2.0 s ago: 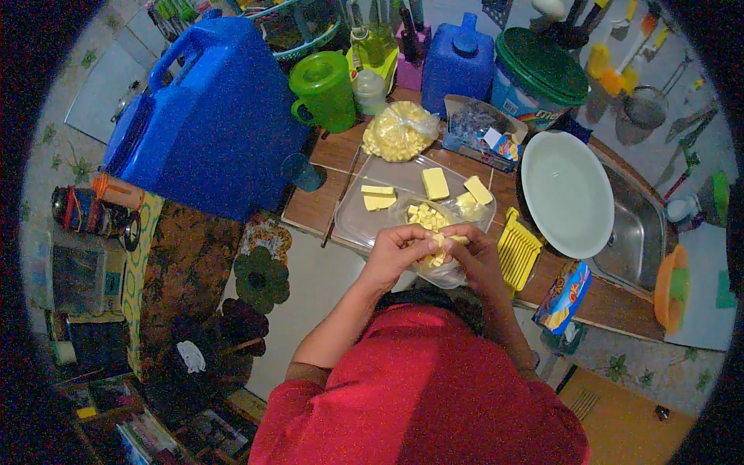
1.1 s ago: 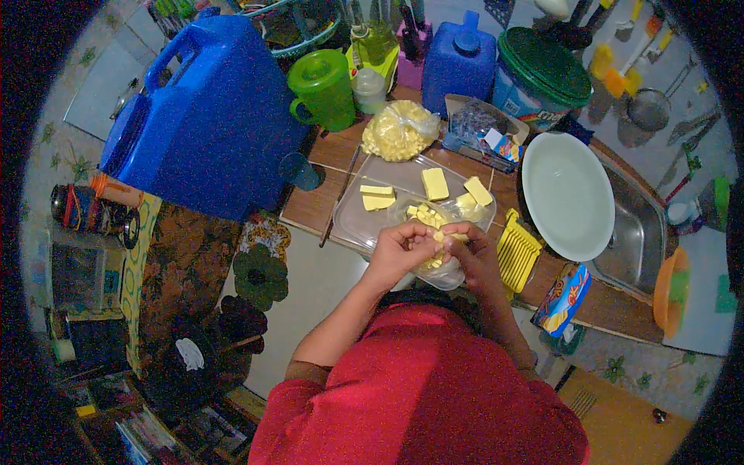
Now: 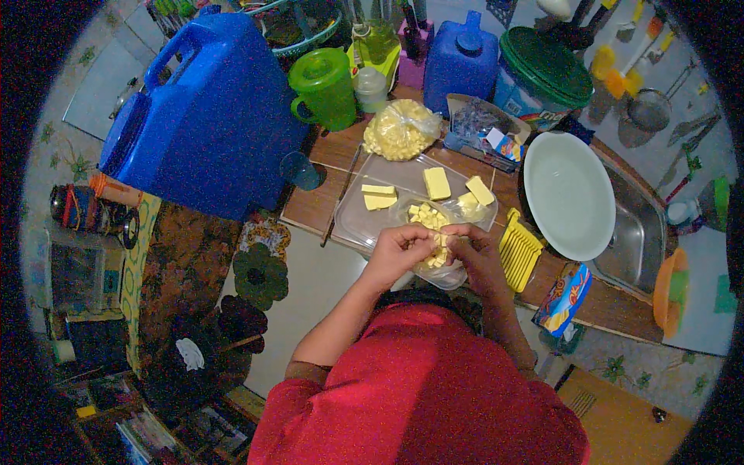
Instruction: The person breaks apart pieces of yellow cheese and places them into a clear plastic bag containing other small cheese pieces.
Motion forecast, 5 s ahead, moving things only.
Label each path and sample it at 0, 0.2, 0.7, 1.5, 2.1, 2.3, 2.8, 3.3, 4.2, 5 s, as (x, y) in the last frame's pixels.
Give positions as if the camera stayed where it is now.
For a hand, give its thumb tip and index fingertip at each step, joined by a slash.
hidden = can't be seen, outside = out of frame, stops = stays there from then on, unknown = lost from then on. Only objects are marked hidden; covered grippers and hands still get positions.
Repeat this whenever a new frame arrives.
left hand: (434, 240)/(437, 240) (429, 238)/(432, 235) (410, 226)/(421, 229) (419, 227)/(425, 229) (425, 234)/(428, 238) (426, 237)/(429, 240) (429, 246)/(432, 248) (422, 236)/(429, 246) (423, 228)/(432, 240) (424, 230)/(432, 234)

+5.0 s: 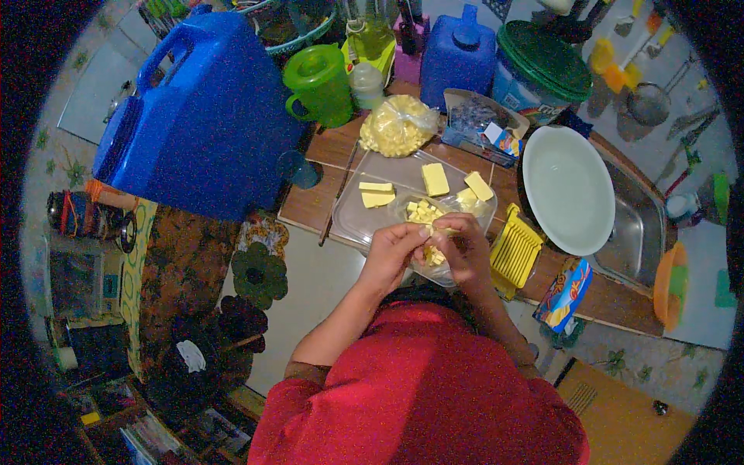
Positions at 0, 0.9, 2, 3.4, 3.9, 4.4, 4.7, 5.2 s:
yellow cheese slice: (439, 230) (445, 233) (439, 232) (443, 231) (447, 232) (450, 233) stops
left hand: (424, 228)/(431, 232) (430, 234)/(436, 234) (426, 230)/(432, 234) (430, 228)/(437, 233) (430, 231)/(436, 236) (433, 234)/(438, 234) (418, 222)/(424, 220) (439, 234)/(432, 211)

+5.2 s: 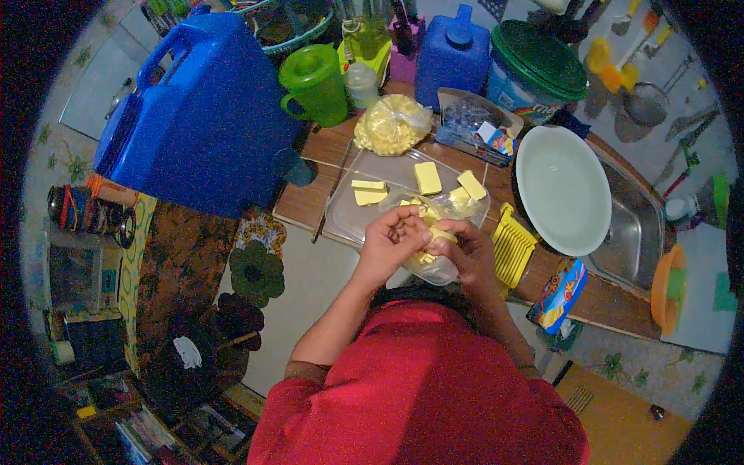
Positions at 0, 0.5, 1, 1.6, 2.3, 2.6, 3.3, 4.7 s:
yellow cheese slice: (443, 235) (444, 234) (445, 231) (444, 229) (439, 234) (441, 234) (439, 237) (426, 242)
left hand: (429, 231)/(423, 209) (420, 224)/(420, 205) (427, 224)/(424, 208) (429, 229)/(422, 200) (433, 239)/(421, 201) (435, 242)/(426, 202) (434, 238)/(425, 200) (416, 242)/(412, 210)
right hand: (441, 241)/(440, 224) (443, 235)/(441, 223) (437, 239)/(441, 219) (442, 229)/(442, 220) (446, 238)/(447, 232) (448, 237)/(442, 225) (446, 236)/(442, 228) (426, 254)/(424, 234)

